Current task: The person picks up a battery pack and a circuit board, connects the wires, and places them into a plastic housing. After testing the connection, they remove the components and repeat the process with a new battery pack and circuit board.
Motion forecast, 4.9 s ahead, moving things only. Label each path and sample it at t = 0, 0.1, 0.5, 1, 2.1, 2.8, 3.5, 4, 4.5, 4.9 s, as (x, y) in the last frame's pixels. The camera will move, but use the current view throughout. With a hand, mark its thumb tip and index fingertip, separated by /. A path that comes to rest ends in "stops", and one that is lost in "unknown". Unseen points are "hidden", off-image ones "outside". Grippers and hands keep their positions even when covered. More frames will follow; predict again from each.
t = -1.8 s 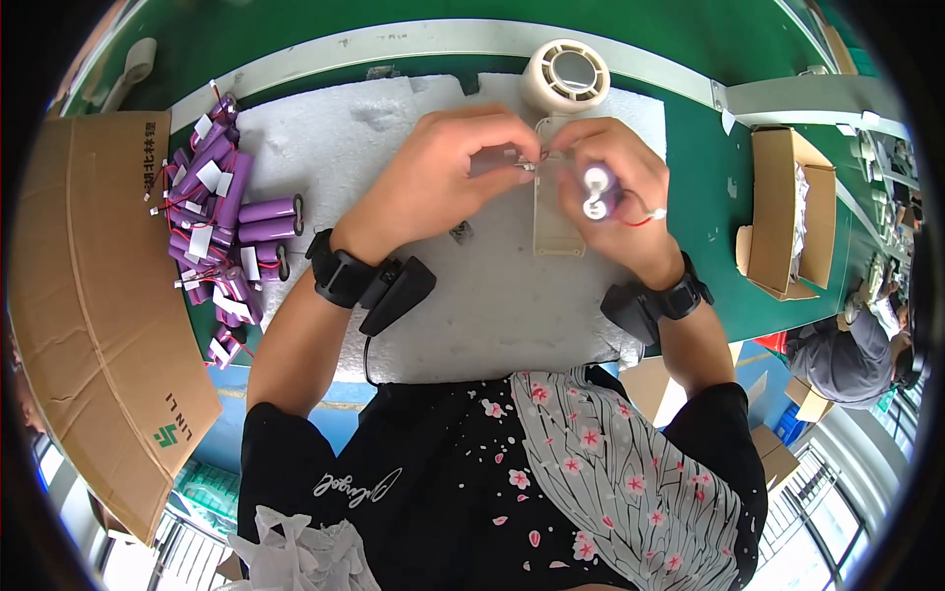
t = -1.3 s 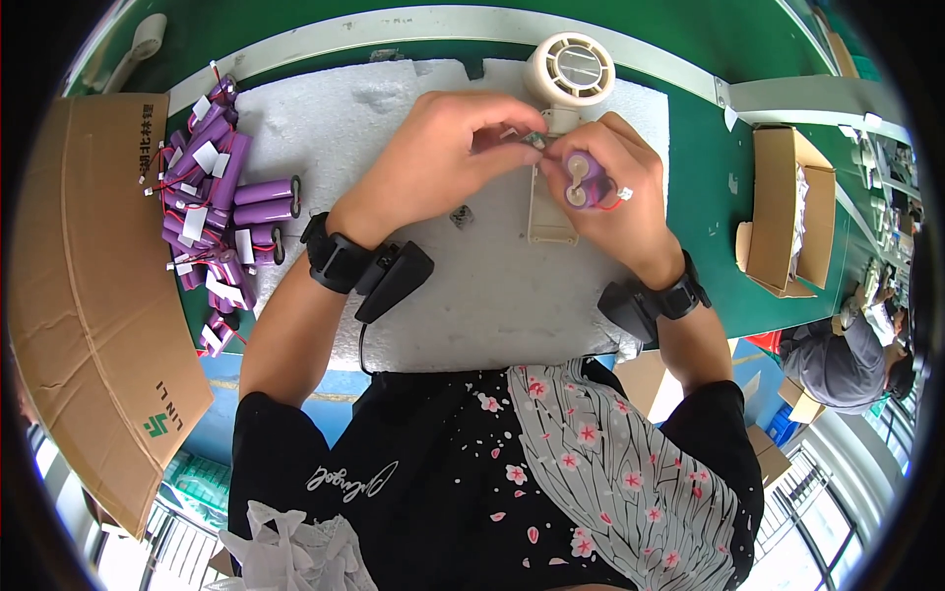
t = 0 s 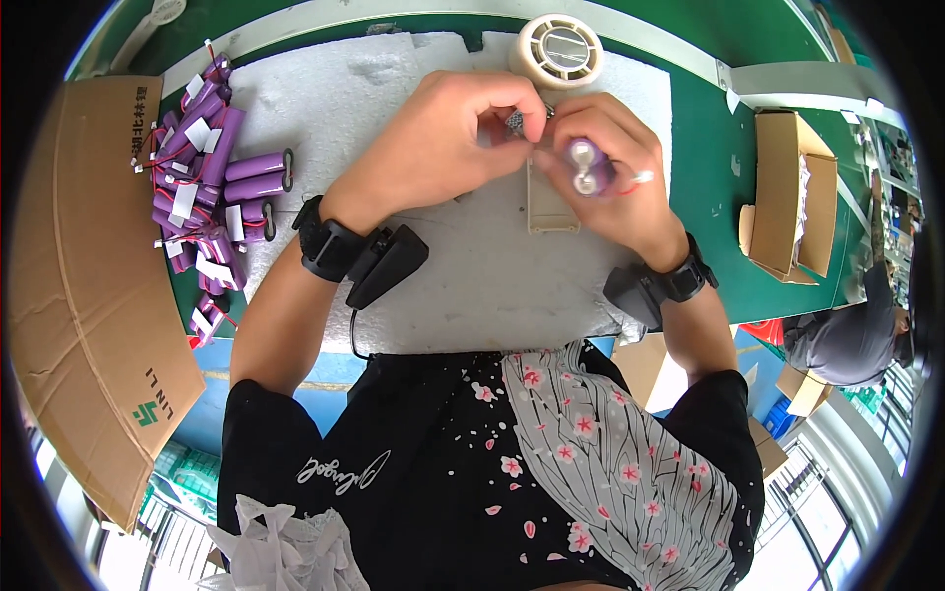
purple battery pack: (588, 165) (605, 170) (601, 168) (594, 170) (606, 174) (605, 171) (597, 173) (598, 168) stops
small green circuit board: (514, 123) (514, 120) (513, 123) hidden (506, 120) (515, 119) (521, 111) (538, 121) (546, 121) (549, 117)
left hand: (522, 150)/(532, 135) (519, 149)/(527, 135) (523, 149)/(531, 141) (537, 125)/(521, 130) (512, 150)/(538, 123) (502, 152)/(531, 110) (511, 143)/(526, 105) (510, 136)/(558, 103) (514, 137)/(549, 101) (516, 131)/(537, 104)
right hand: (544, 154)/(560, 137) (549, 152)/(566, 131) (569, 155)/(573, 133) (571, 154)/(567, 138) (563, 150)/(557, 136) (557, 150)/(553, 137) (551, 154)/(548, 142) (555, 146)/(561, 120) (541, 146)/(569, 104) (544, 139)/(560, 93)

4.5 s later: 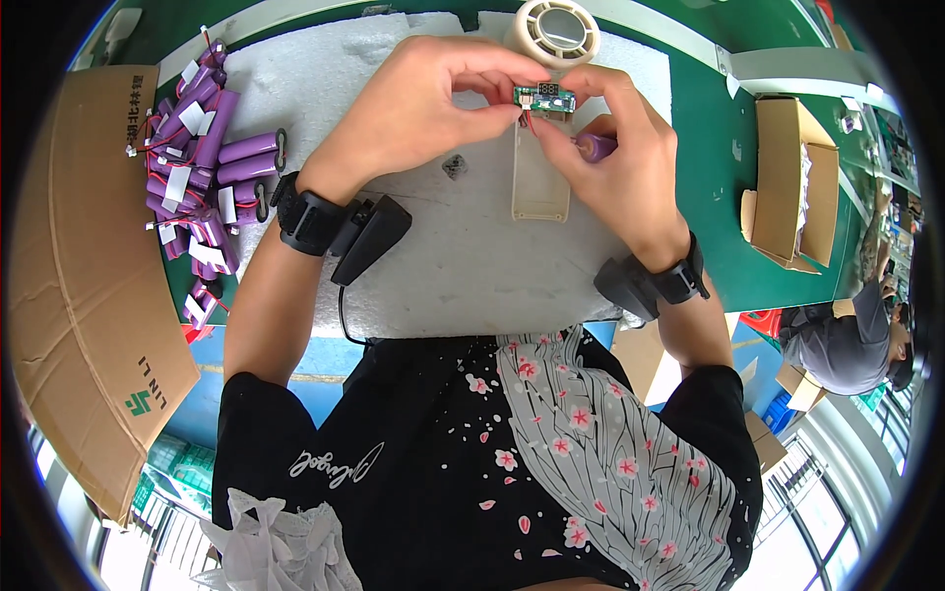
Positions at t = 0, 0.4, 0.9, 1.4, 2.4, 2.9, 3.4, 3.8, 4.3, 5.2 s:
purple battery pack: (596, 145) (599, 141) (601, 136) (599, 137) (616, 133) (609, 138) (601, 132) (599, 148) (596, 167) (599, 151)
small green circuit board: (543, 99) (546, 95) (549, 101) (550, 102) (549, 104) (545, 107) (544, 102) (544, 134) (520, 92) (527, 94)
left hand: (511, 115)/(546, 78) (512, 109)/(534, 82) (515, 113)/(535, 88) (503, 109)/(533, 86) (531, 130)/(544, 92) (525, 130)/(536, 98) (527, 110)/(541, 89) (526, 123)/(547, 113) (504, 102)/(537, 82) (517, 109)/(539, 78)
right hand: (538, 124)/(566, 81) (541, 117)/(557, 71) (546, 116)/(553, 74) (544, 114)/(553, 72) (562, 112)/(571, 89) (558, 119)/(562, 93) (555, 111)/(556, 81) (559, 146)/(571, 126) (605, 189)/(545, 98) (618, 222)/(566, 97)

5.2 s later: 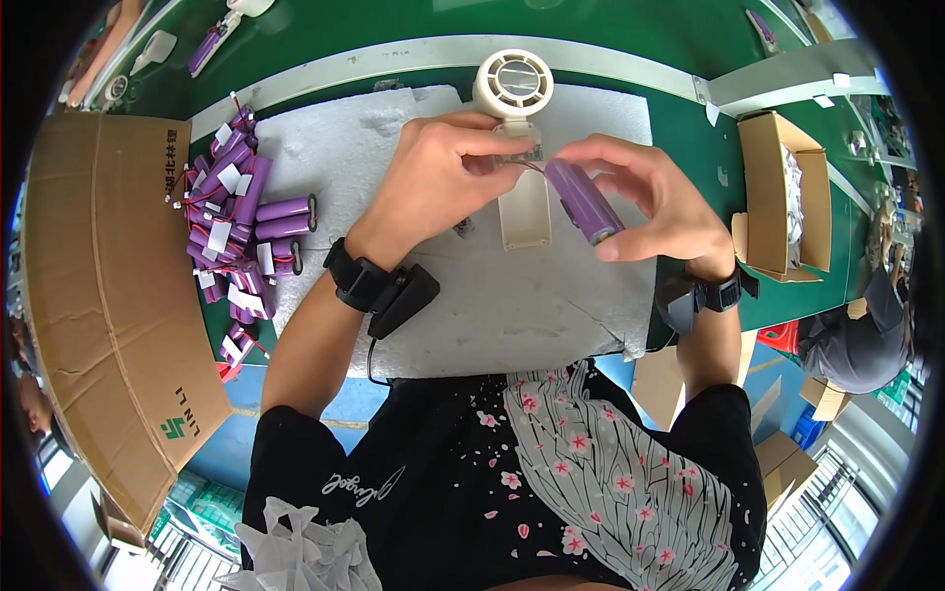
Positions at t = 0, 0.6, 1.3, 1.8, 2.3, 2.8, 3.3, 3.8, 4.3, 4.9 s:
purple battery pack: (583, 201) (526, 226) (517, 215) (515, 212) (516, 206) (517, 207) (517, 204) stops
left hand: (512, 170)/(529, 139) (502, 162)/(527, 145) (497, 160)/(529, 139) (505, 161)/(529, 143) (506, 164)/(528, 144) (501, 164)/(525, 140) (501, 185)/(521, 144) (515, 193)/(529, 145) stops
right hand: (604, 263)/(552, 155) (550, 268)/(523, 191) (546, 250)/(522, 183) (546, 255)/(524, 190) (544, 252)/(525, 195) (545, 252)/(531, 198) (539, 239)/(535, 194) (539, 238)/(536, 180) (541, 235)/(533, 176) (540, 241)/(535, 153)

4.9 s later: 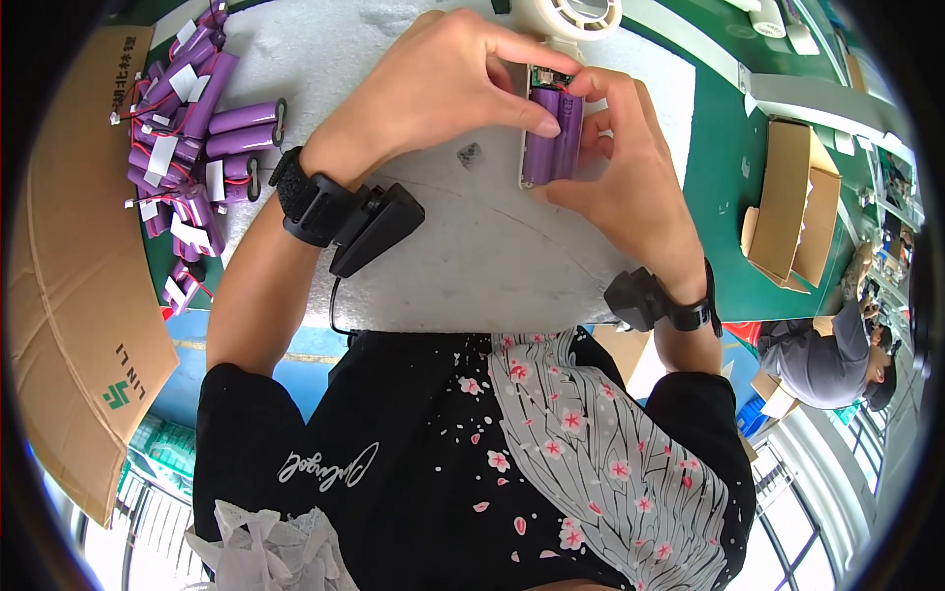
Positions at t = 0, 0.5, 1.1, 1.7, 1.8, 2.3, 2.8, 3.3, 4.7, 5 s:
cream handheld fan housing: (557, 71) (557, 81) (555, 80) (812, 23) stops
purple battery pack: (552, 136) (553, 158) (549, 150) (823, 51) stops
purple battery pack: (245, 129) (245, 129) (245, 129) (245, 129) (245, 129) (245, 129) (245, 129) (274, 113) (527, 40) (529, 41)
left hand: (543, 124)/(562, 72) (547, 141)/(567, 82) (527, 131)/(569, 78) (542, 78)/(563, 34) (543, 82)/(560, 37) (543, 77)/(556, 47) (555, 79)/(565, 49) (518, 108)/(551, 54) (559, 43)/(533, 23) (561, 45)/(539, 29)
right hand: (553, 187)/(571, 88) (556, 114)/(568, 96) (547, 195)/(562, 118) (609, 155)/(616, 29) (501, 590)/outside outside (708, 556)/outside (297, 129)/(280, 87) (519, 79)/(515, 86) (522, 83)/(512, 101)

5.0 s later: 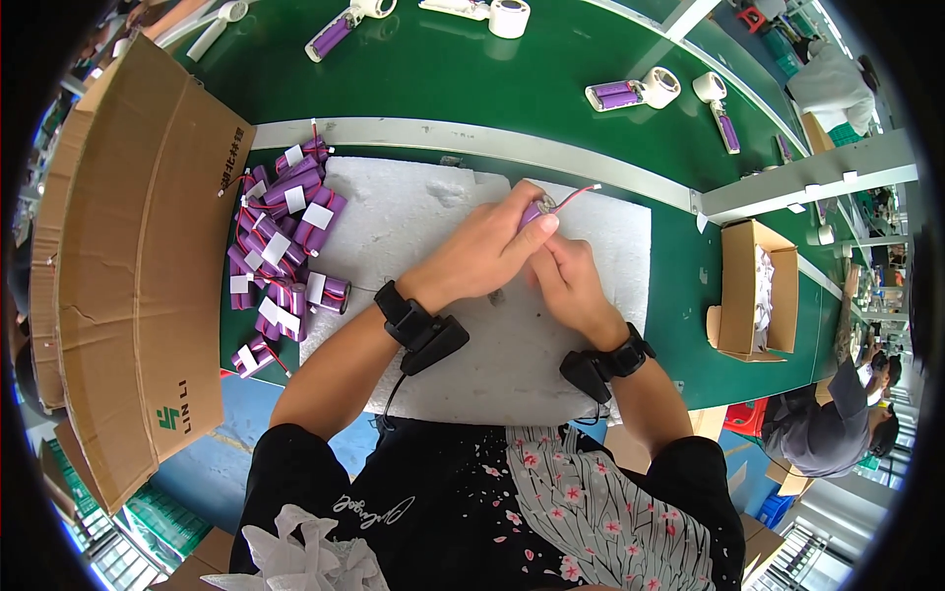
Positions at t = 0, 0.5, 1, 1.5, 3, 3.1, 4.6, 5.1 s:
purple battery pack: (533, 214) (539, 218) (535, 213) (536, 216) (519, 157) (506, 142) (552, 192) (552, 197)
cream handheld fan housing: (480, 12) (480, 12) (480, 12) (480, 12) (582, 40) (588, 38) (554, 250) (554, 250)
left hand: (552, 218)/(540, 203) (555, 230)/(540, 207) (547, 218)/(542, 199) (550, 221)/(541, 193) (526, 181)/(508, 124) (511, 166)/(494, 113) (525, 198)/(548, 164) (525, 202)/(546, 167)
right hand: (529, 245)/(523, 257) (536, 246)/(531, 265) (528, 243)/(520, 255) (534, 241)/(525, 253) (595, 63)/(605, 44) (601, 62)/(607, 51) (582, 215)/(583, 206) (598, 212)/(605, 197)

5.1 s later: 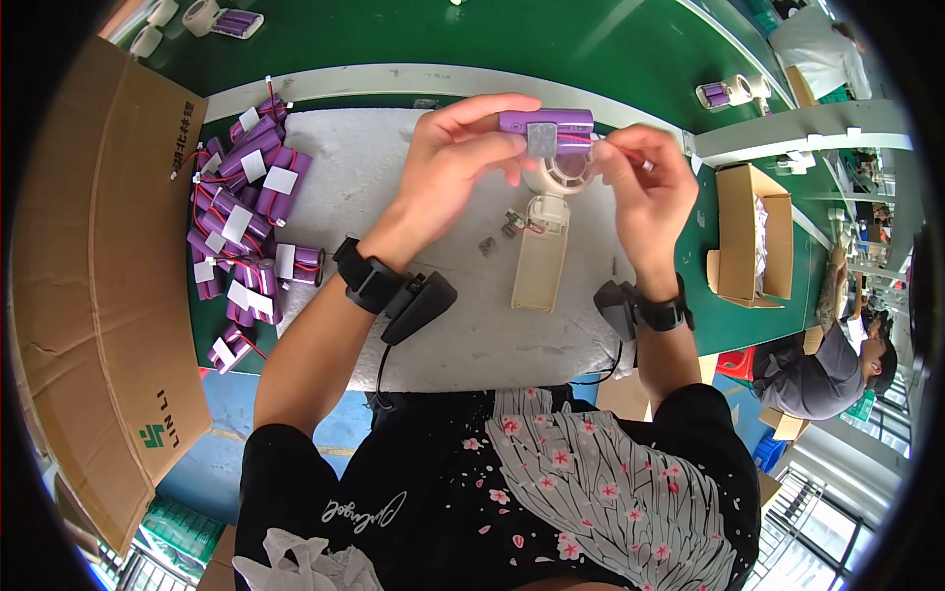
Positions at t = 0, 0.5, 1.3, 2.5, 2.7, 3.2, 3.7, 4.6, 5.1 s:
purple battery pack: (546, 133) (648, 168) (584, 221) (575, 232) (574, 230) (559, 229) (556, 234) (580, 229) (579, 226)
small green circuit board: (512, 225) (512, 225) (522, 204) (526, 203) (518, 205) (518, 203) (512, 197) (522, 208) (524, 207)
left hand: (515, 140)/(537, 101) (562, 208)/(572, 172) (526, 226)/(522, 201) (513, 222)/(535, 197) (513, 215)/(534, 205) (511, 211)/(528, 210) (500, 223)/(510, 210) (538, 194)/(524, 204) (526, 199)/(520, 202)
right hand: (597, 149)/(604, 133) (687, 129)/(652, 118) (548, 213)/(554, 186) (545, 221)/(543, 210) (548, 222)/(546, 215) (536, 220)/(534, 214) (529, 225)/(532, 215) (538, 212)/(542, 203) (537, 211)/(535, 201)

